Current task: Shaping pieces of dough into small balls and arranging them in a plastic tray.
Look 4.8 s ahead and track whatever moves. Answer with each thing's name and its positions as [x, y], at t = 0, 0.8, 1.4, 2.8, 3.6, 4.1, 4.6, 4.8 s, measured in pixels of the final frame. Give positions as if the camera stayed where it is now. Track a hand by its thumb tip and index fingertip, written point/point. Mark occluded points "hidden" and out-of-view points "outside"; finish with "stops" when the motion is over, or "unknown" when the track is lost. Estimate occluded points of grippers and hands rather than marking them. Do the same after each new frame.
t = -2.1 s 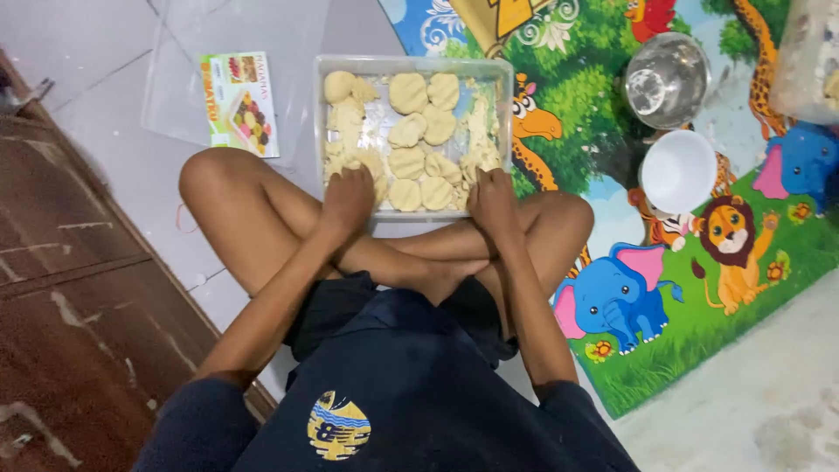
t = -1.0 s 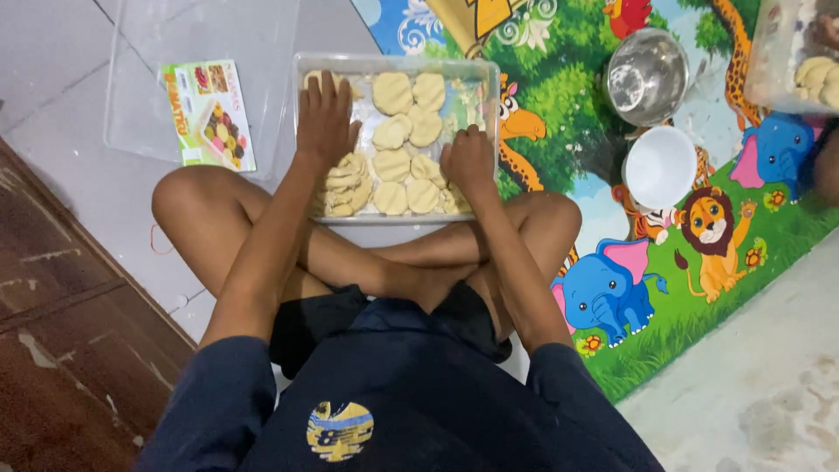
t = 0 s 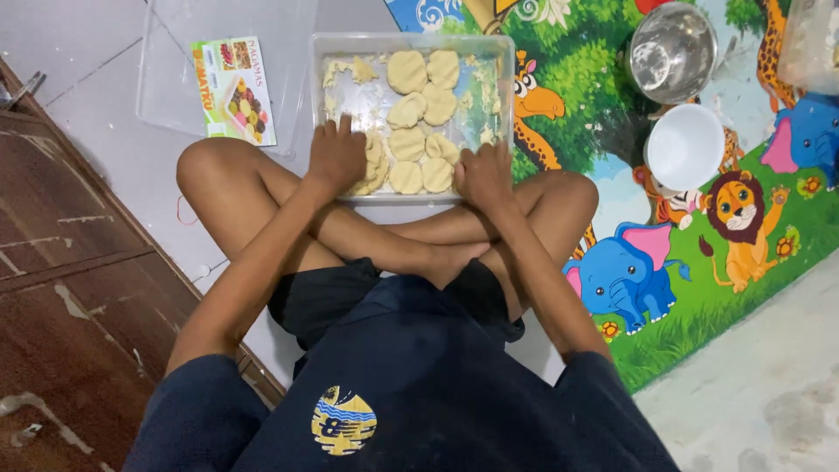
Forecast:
large lump of dough: [361, 163] [359, 155] [354, 157] [383, 149] [388, 136] [407, 110] [418, 113] [422, 111]
left hand: [357, 154]/[354, 142] [380, 181]/[362, 140] [358, 160]/[356, 136] [369, 110]/[396, 111] [387, 121]/[406, 119] [352, 90]/[397, 86] [405, 131]/[402, 142] [400, 128]/[392, 138]
right hand: [458, 167]/[468, 162] [440, 181]/[474, 165] [438, 184]/[470, 167] [374, 120]/[409, 73] [391, 122]/[404, 82] [393, 129]/[434, 82] [432, 126]/[447, 91] [439, 120]/[443, 77]

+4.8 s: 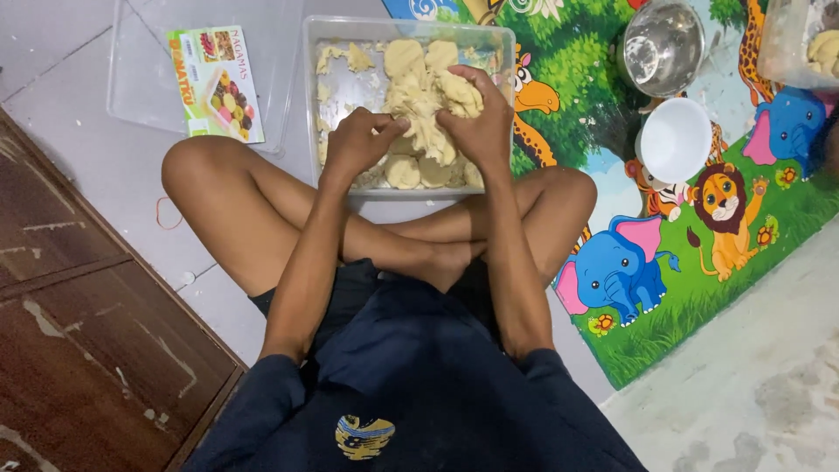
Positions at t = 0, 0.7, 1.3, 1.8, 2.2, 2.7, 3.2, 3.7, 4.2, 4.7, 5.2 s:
steel bowl: [662, 49] [662, 49] [662, 49] [662, 49] [662, 49] [662, 49] [662, 49] [662, 49] [662, 49] [669, 67] [545, 81]
large lump of dough: [429, 108] [482, 95] [400, 134] [405, 138] [404, 131] [405, 125] [412, 146] [409, 140] [410, 137] [391, 123] [368, 109]
left hand: [406, 125]/[395, 134] [387, 109]/[387, 82] [391, 70]/[419, 60] [408, 84]/[414, 95] [398, 69]/[396, 91] [398, 56]/[395, 87] [408, 119]/[400, 93] [395, 98]/[395, 108] [391, 92]/[388, 103] [342, 84]/[335, 107] [303, 66]/[290, 101]
right hand: [448, 117]/[453, 73] [485, 99]/[493, 37] [371, 179]/[388, 103] [417, 109]/[410, 96] [420, 82]/[415, 90] [423, 88]/[418, 87] [424, 112]/[430, 89] [424, 94]/[422, 104] [425, 95]/[436, 73] [594, 101]/[633, 64] [536, 141]/[525, 131]

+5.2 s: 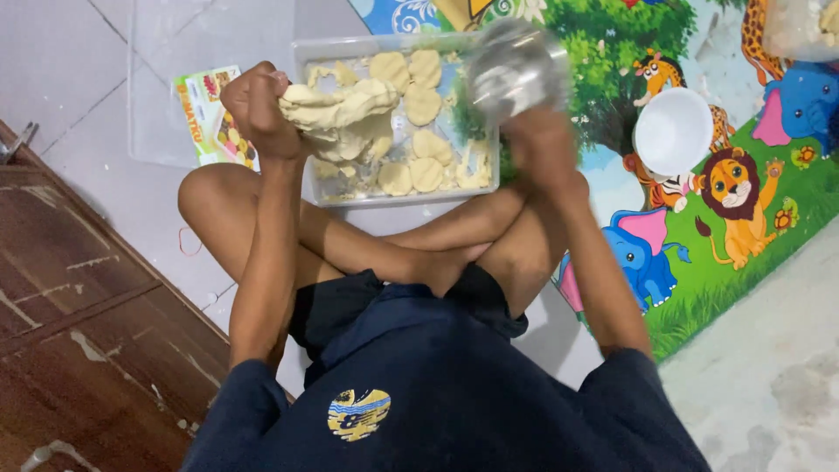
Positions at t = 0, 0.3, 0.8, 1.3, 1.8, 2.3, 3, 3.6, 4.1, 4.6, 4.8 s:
steel bowl: [516, 73] [407, 133] [404, 129] [403, 143] [403, 143] [403, 143] [400, 137] [405, 146] [406, 143] [409, 152] [406, 153]
large lump of dough: [341, 115] [390, 122] [413, 137] [396, 135] [395, 149] [399, 142] [397, 146] [398, 144] [399, 148] [399, 137] [394, 134]
left hand: [274, 80]/[266, 114] [353, 77]/[339, 99] [387, 140]/[405, 101] [387, 99]/[385, 94] [378, 109]/[378, 104] [381, 127]/[366, 101] [360, 134]/[353, 116] [363, 125]/[366, 115] [364, 119]/[370, 108] [348, 111]/[370, 128] [346, 120]/[367, 140]
right hand: [513, 133]/[502, 124] [432, 178]/[421, 171] [439, 103]/[433, 95] [390, 100]/[394, 112] [383, 112]/[387, 110] [425, 126]/[420, 137] [374, 120]/[400, 112] [409, 148]/[400, 121] [377, 152]/[403, 122] [369, 145]/[380, 122] [360, 138]/[373, 120]

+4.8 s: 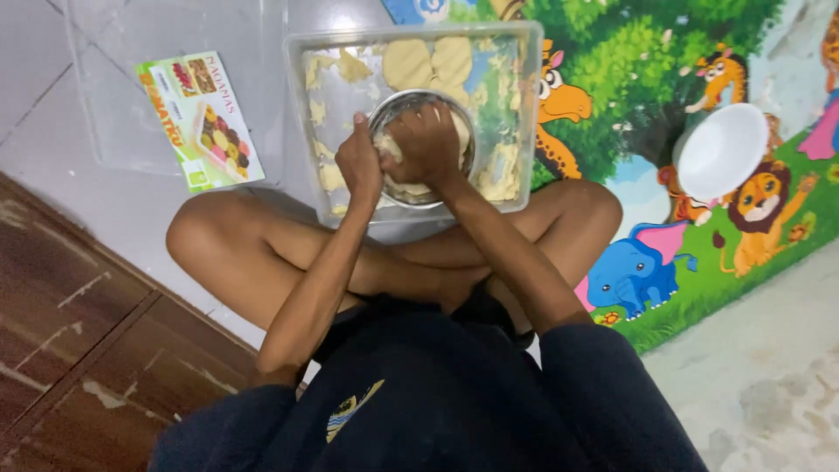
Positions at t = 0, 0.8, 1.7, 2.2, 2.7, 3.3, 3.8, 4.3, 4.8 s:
steel bowl: [421, 148] [420, 148] [428, 161] [428, 169] [424, 156] [426, 158] [425, 162] [424, 158] [428, 166]
large lump of dough: [417, 147] [420, 193] [426, 178] [432, 176] [428, 192] [423, 200] [423, 184] [411, 184] [423, 180]
left hand: [359, 120]/[380, 138] [394, 122]/[392, 115] [395, 125]/[395, 148] [390, 126]/[397, 148] [392, 122]/[392, 141] [396, 128]/[396, 143] [400, 148]/[397, 120] [383, 131]/[390, 136] [358, 127]/[391, 126]
right hand: [377, 150]/[394, 126] [414, 196]/[416, 173] [387, 174]/[409, 136] [396, 146]/[402, 143] [414, 193]/[415, 161] [436, 212]/[436, 157] [427, 198]/[462, 162] [382, 202]/[422, 176] [383, 174]/[405, 154]

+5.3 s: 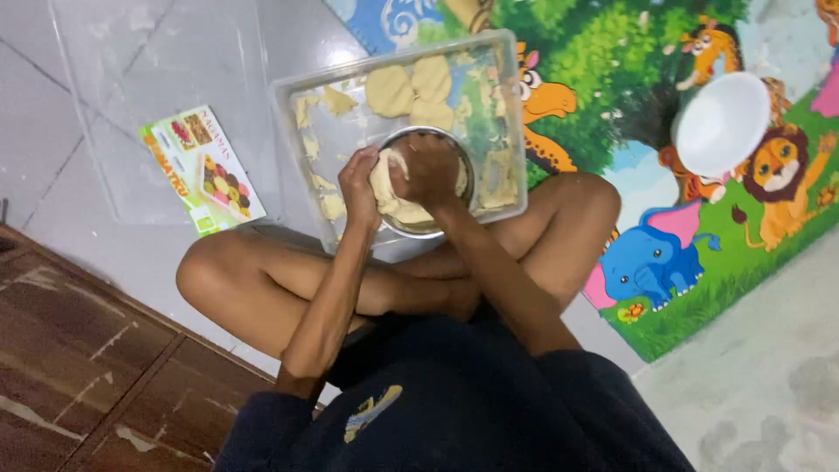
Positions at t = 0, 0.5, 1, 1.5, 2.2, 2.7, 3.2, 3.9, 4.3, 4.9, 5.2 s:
steel bowl: [422, 181] [427, 175] [427, 170] [440, 176] [432, 180] [428, 167] stops
large lump of dough: [412, 186] [424, 209] [439, 234] [452, 208] [439, 191] [439, 183] [451, 227] [436, 221] [434, 196] [441, 188] [442, 194]
left hand: [372, 156]/[377, 152] [371, 144]/[393, 133] [395, 149]/[395, 127] [403, 161]/[401, 142] [383, 148]/[404, 133] [377, 143]/[390, 125] [390, 138]/[400, 122] [389, 140]/[397, 121] [382, 138]/[396, 126] [387, 150]/[398, 132] [389, 130]/[398, 117]
right hand: [385, 162]/[398, 149] [418, 168]/[416, 120] [405, 239]/[431, 217] [436, 200]/[432, 162] [395, 176]/[411, 166] [386, 159]/[392, 141] [417, 207]/[422, 167] [408, 205]/[422, 161] [396, 211]/[408, 180] [397, 148]/[402, 143] [400, 152]/[399, 137]

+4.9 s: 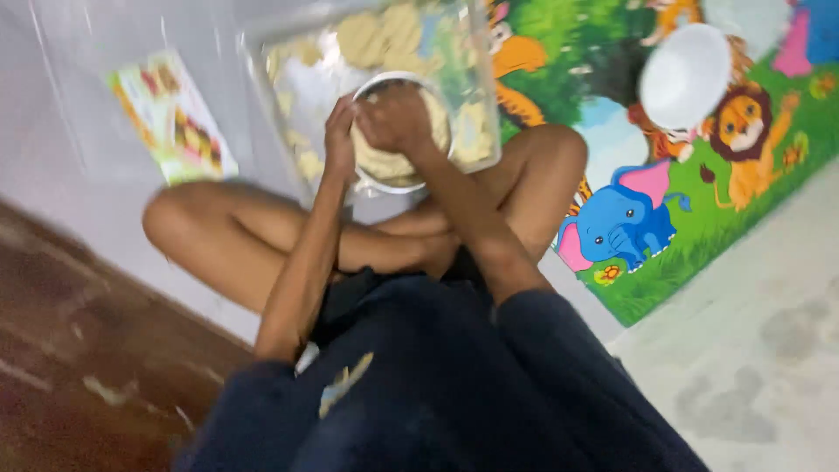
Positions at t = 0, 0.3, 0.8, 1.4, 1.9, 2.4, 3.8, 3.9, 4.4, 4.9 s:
steel bowl: [400, 131] [395, 125] [285, 44] [310, 91] [304, 77] [274, 31] outside stops
clear plastic tray: [374, 94] [374, 94] [374, 94] [374, 94] [374, 94] [352, 69] [364, 53] stops
large lump of dough: [399, 139] [400, 145] [308, 122] [308, 122] [301, 107] [278, 43] outside stops
small round dough piece: hidden hidden [389, 164] [372, 168] [373, 166] [356, 130] [393, 126] stops
left hand: [353, 113]/[363, 95] [350, 89]/[359, 76] [209, 34]/[203, 8] [253, 47]/[257, 29] [378, 108]/[326, 31] [294, 105]/[323, 32] [399, 118]/[370, 77] [410, 115]/[381, 73] [389, 93]/[369, 79] [382, 126]/[393, 128]
right hand: [358, 106]/[364, 103] [360, 109]/[361, 97] [445, 94]/[433, 86] [375, 163]/[373, 148] [374, 162]/[381, 143] [357, 122]/[363, 101] [405, 130]/[396, 112] [396, 135]/[393, 120] [388, 147]/[401, 103] [381, 133]/[390, 120]

